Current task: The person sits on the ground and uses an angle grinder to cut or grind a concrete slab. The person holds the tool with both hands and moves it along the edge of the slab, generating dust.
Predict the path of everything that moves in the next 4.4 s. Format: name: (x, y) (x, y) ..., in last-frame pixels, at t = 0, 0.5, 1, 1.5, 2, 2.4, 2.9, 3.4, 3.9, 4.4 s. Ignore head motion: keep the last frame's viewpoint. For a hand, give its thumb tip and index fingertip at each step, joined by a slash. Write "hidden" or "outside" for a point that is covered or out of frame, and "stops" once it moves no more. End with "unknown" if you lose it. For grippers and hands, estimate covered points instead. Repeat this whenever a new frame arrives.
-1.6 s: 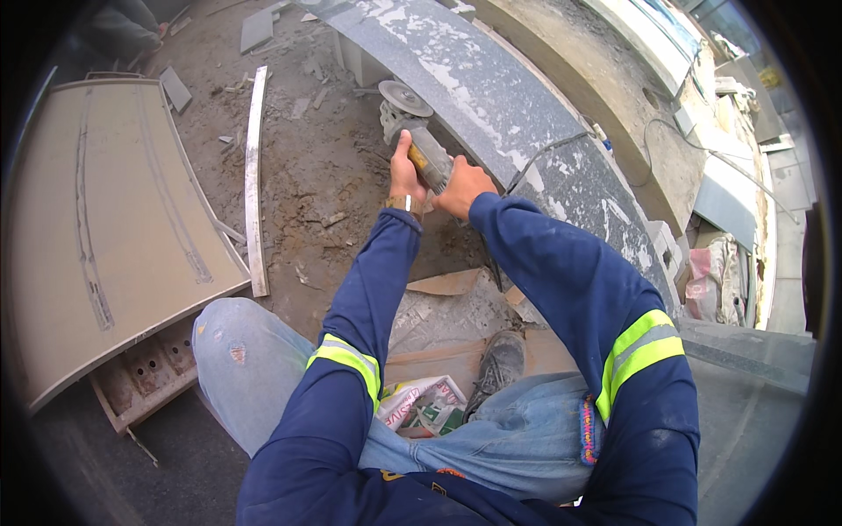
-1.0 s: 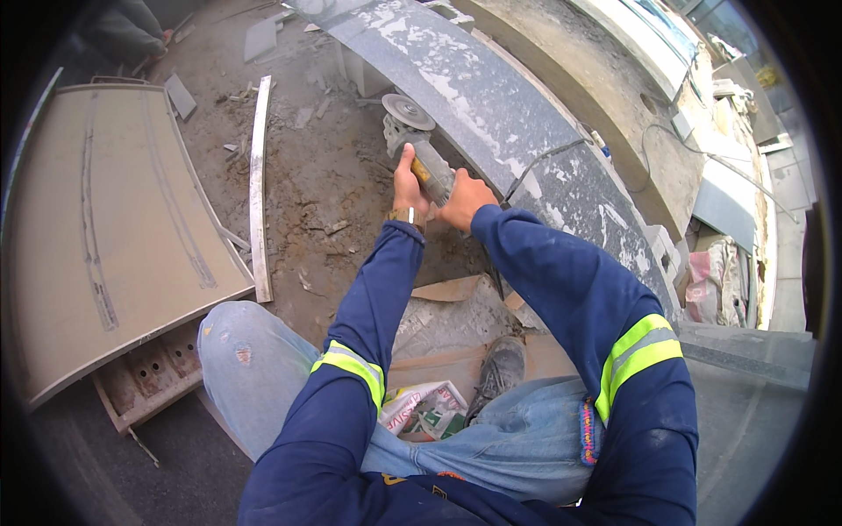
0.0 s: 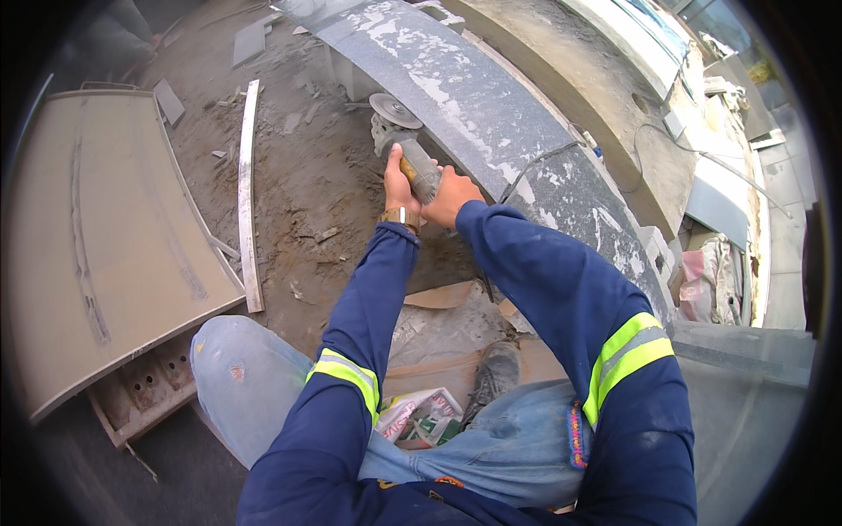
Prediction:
right hand: (422, 211)/(448, 180) (420, 207)/(446, 177) (418, 208)/(447, 178) (424, 217)/(452, 186) (428, 221)/(452, 189) (431, 224)/(451, 191) (430, 228)/(451, 195) (423, 224)/(449, 188) (427, 216)/(450, 183) (425, 212)/(449, 180)

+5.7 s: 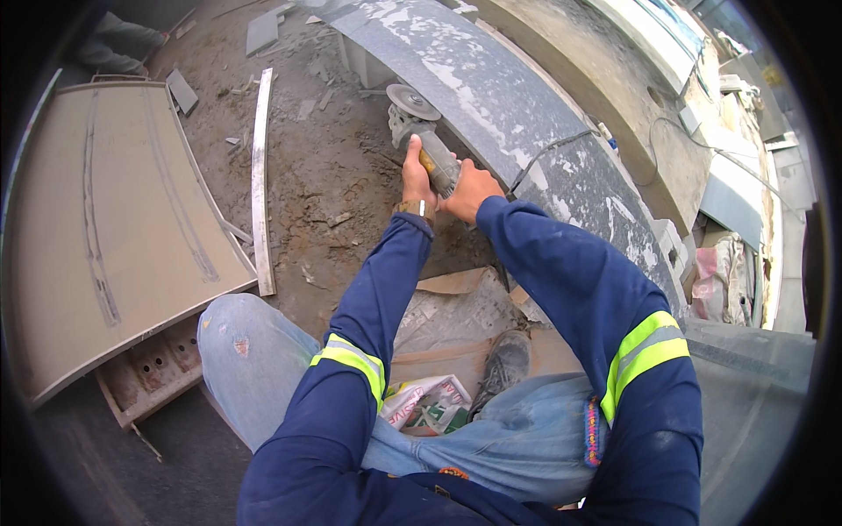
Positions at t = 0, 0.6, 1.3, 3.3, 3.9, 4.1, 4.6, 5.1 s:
right hand: (440, 203)/(468, 174) (450, 212)/(472, 181) (453, 217)/(475, 184) (443, 205)/(467, 173) (443, 202)/(470, 171) (446, 208)/(473, 175) (453, 214)/(477, 182) (455, 218)/(478, 187)

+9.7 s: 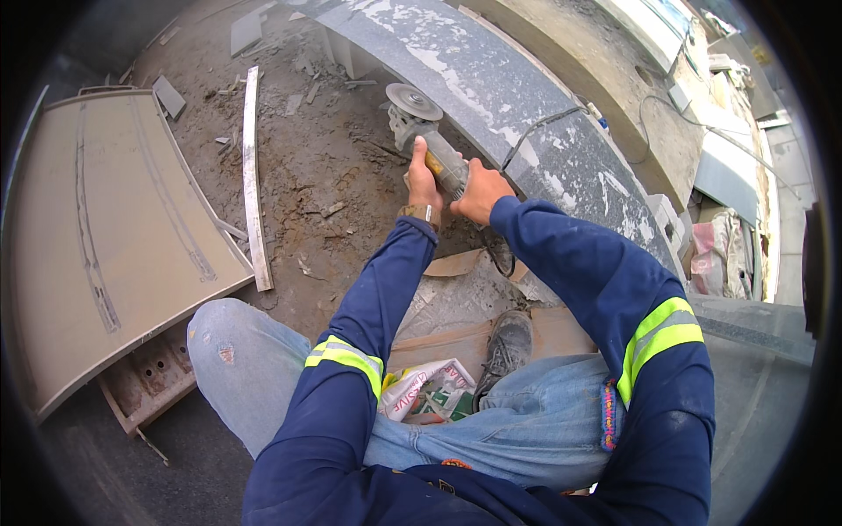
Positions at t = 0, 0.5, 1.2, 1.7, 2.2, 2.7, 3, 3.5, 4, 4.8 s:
grey and yellow angle grinder: (430, 141) (431, 142) (429, 139) (427, 134) (421, 127) (420, 124) (418, 126) (418, 132) (421, 128) (430, 141)
left hand: (414, 137)/(443, 142) (414, 140)/(445, 144) (414, 136)/(444, 141) (411, 132)/(440, 136) (406, 122)/(434, 128) (404, 118)/(430, 122) (404, 122)/(430, 126) (405, 128)/(432, 135) (406, 124)/(432, 131) (414, 137)/(444, 143)
right hand: (456, 207)/(475, 175) (457, 209)/(476, 176) (453, 206)/(474, 172) (448, 200)/(471, 165) (441, 190)/(465, 159) (436, 185)/(461, 153) (436, 189)/(461, 157) (439, 197)/(463, 163) (436, 191)/(462, 160) (453, 207)/(475, 175)

